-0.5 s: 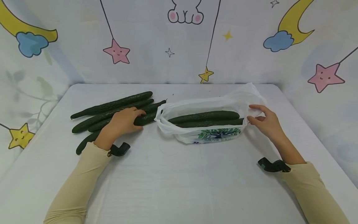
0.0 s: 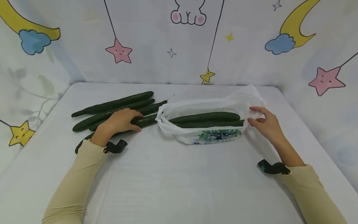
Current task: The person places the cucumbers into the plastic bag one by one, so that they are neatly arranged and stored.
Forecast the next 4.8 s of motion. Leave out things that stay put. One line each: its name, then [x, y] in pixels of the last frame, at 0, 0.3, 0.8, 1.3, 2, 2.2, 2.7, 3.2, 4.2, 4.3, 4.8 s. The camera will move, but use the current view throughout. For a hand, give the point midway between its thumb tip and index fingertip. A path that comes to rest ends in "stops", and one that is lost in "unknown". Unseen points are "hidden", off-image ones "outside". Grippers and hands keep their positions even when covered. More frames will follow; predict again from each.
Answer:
thick dark green cucumber: [116, 128] [117, 127] [125, 120] [128, 119] [133, 111] [135, 109] [144, 104] [155, 102] [182, 105] [185, 106] [192, 108]
left hand: [143, 123] [144, 123] [145, 113] [147, 113] [149, 105] [151, 104] [161, 99] [171, 100] [199, 106] [201, 107] [210, 110]

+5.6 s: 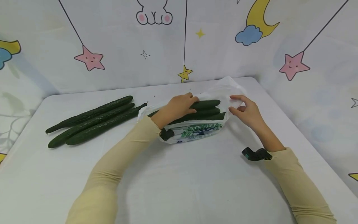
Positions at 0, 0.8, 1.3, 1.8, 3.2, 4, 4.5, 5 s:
thick dark green cucumber: [182, 108] [189, 107] [192, 104] [192, 105] [196, 91] [219, 89] [239, 98] [225, 108]
left hand: [199, 107] [207, 106] [211, 104] [210, 105] [213, 91] [234, 89] [249, 98] [245, 110]
right hand: [232, 102] [231, 103] [233, 101] [233, 102] [238, 99] [238, 98] [238, 101] [237, 97]

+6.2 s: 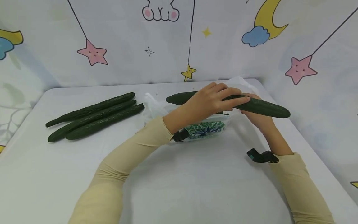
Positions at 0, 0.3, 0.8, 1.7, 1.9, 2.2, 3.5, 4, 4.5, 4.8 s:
thick dark green cucumber: [225, 101] [216, 100] [213, 92] [225, 79] [221, 87] [214, 90] [193, 114] stops
left hand: [242, 101] [231, 102] [224, 94] [230, 82] [229, 89] [223, 92] [200, 114] [185, 118] [174, 117] [162, 111]

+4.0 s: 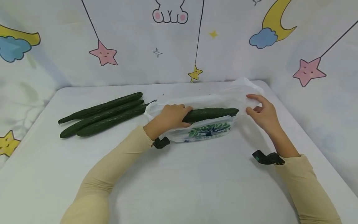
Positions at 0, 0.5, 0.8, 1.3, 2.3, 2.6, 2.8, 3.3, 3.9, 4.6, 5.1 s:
dark green cucumber with pointed stem: [115, 119] [115, 119] [115, 119] [115, 119] [115, 119] [116, 118] [117, 116] [121, 111] [133, 102] [153, 99] [166, 102]
left hand: [192, 118] [181, 116] [170, 111] [145, 105] [128, 116] [128, 115] [128, 113] [131, 108] [144, 100] [164, 100] [178, 103]

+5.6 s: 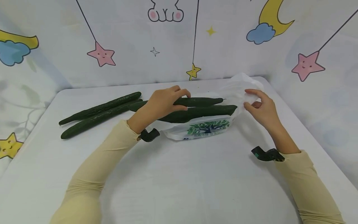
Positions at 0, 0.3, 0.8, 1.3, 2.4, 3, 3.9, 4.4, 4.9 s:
dark green cucumber with pointed stem: [176, 103] [183, 107] [193, 110] stops
left hand: [189, 104] [196, 108] [205, 112] [210, 113] [204, 119] [198, 120] [185, 124] [171, 118] [151, 111]

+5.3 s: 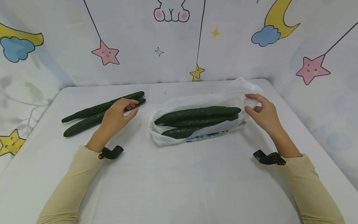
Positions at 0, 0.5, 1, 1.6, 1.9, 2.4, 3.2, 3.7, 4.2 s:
slender dark green cucumber: [103, 116] [103, 116] [104, 116] [104, 116] [109, 113] [114, 112] [129, 106] [142, 106] [156, 108]
left hand: [138, 107] [123, 107] [119, 110] [117, 111] [120, 108] [124, 108] [143, 105] [156, 106] [170, 109]

